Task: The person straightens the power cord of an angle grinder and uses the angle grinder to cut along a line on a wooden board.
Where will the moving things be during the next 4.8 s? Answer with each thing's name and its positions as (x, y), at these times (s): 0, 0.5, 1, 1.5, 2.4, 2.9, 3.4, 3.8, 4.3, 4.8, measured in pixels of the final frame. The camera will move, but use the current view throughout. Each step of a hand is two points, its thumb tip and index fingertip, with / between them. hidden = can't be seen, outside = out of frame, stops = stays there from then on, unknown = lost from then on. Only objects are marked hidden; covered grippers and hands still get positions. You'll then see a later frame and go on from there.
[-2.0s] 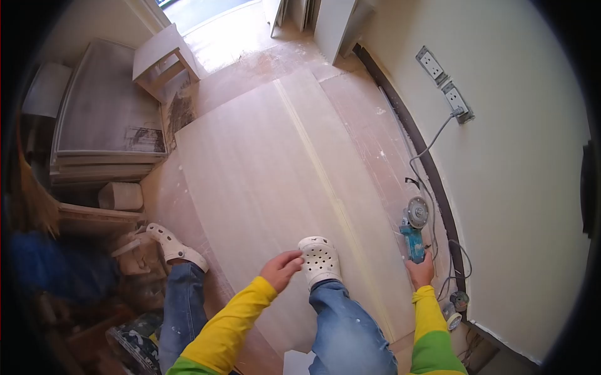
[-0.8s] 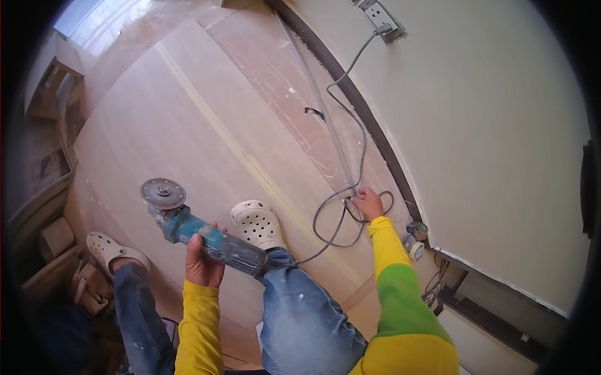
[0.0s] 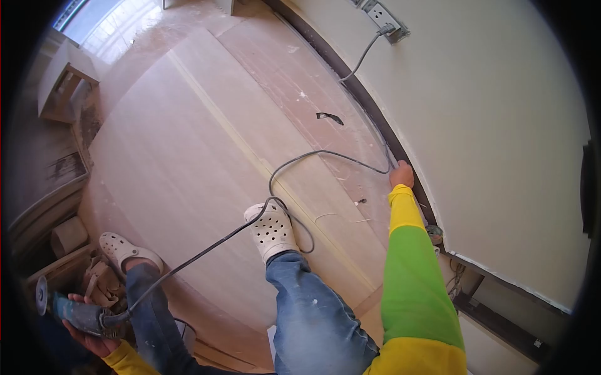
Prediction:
teal angle grinder: (77, 313) (105, 317) (164, 188) (178, 119) (154, 82) (157, 67) stops
left hand: (69, 321)/(68, 294) (98, 328)/(102, 305) (162, 180)/(161, 174) (208, 172)/(175, 137) (159, 209)/(138, 184) outside/(127, 368) outside/(130, 367) stops
right hand: (397, 166)/(400, 163) (387, 164)/(385, 160) (213, 232)/(201, 171) (183, 160)/(187, 130) (161, 113)/(170, 82) (165, 94)/(177, 67) (163, 93)/(175, 66) unknown

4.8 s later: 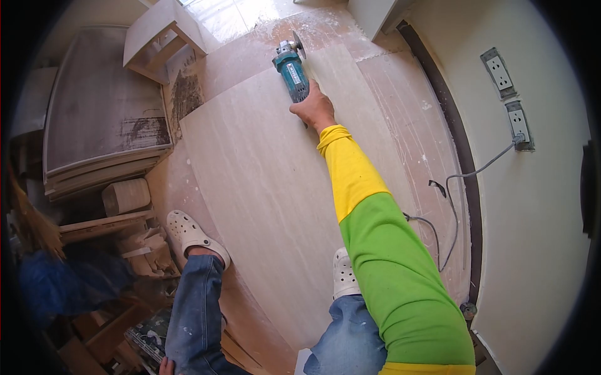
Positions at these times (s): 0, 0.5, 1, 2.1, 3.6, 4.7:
teal angle grinder: (293, 73) (293, 73) (293, 74) (294, 75) (295, 76) (300, 89)

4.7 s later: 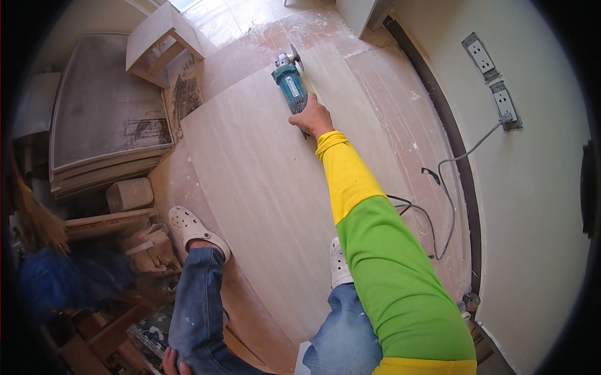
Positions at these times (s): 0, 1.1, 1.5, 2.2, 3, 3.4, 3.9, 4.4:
teal angle grinder: (291, 85) (297, 94) (299, 99) (303, 107) (307, 115) (309, 119) (312, 124) (314, 130)
left hand: (184, 364)/(176, 351) (187, 365)/(179, 354) (189, 366)/(182, 354) (193, 367)/(185, 355) (196, 368)/(189, 357) stops
right hand: (294, 118)/(312, 94) (300, 128)/(316, 104) (302, 133)/(319, 109) (307, 143)/(324, 116) unknown

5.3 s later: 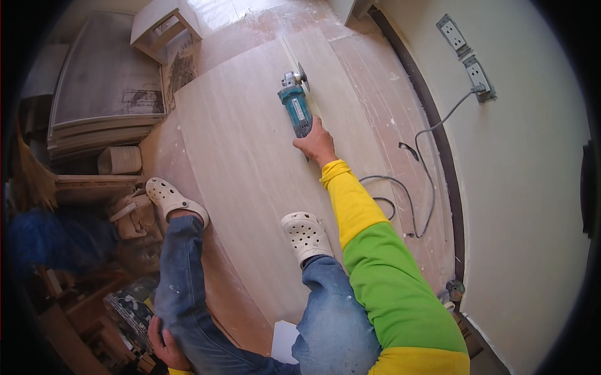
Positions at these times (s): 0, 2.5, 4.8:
teal angle grinder: (297, 107) (308, 135) (318, 163)
right hand: (299, 140)/(315, 117) (309, 168)/(326, 143) (321, 196)/(337, 170)

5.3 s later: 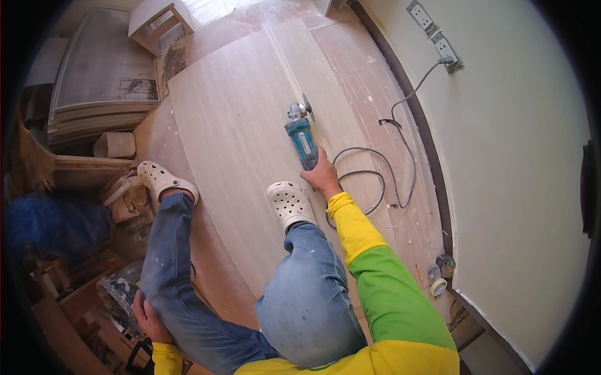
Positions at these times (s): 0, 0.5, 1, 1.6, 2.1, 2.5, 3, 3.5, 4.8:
teal angle grinder: (302, 139) (305, 145) (307, 151) (309, 157) (312, 163) (313, 168) (315, 172) (317, 176) hidden

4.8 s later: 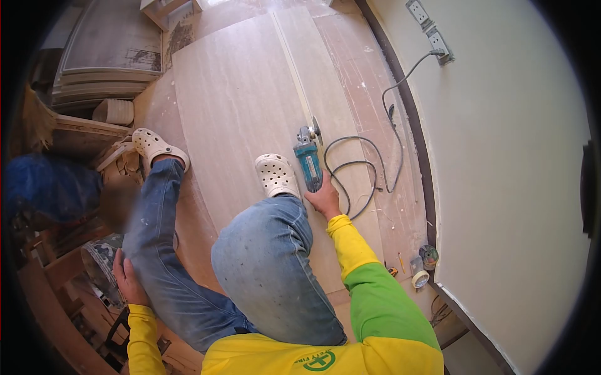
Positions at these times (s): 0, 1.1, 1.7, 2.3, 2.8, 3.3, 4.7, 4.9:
teal angle grinder: hidden (350, 163) (166, 344) (82, 210) (110, 199) (134, 199) (221, 350) outside
small white seat: hidden hidden hidden (276, 285) (288, 271) (285, 297) stops
left hand: (124, 261)/(119, 250) (227, 307)/(180, 258) outside/(264, 330) (71, 218)/(85, 182) (99, 197)/(115, 176) (116, 194)/(138, 178) (226, 355)/(234, 336) outside/(263, 374)

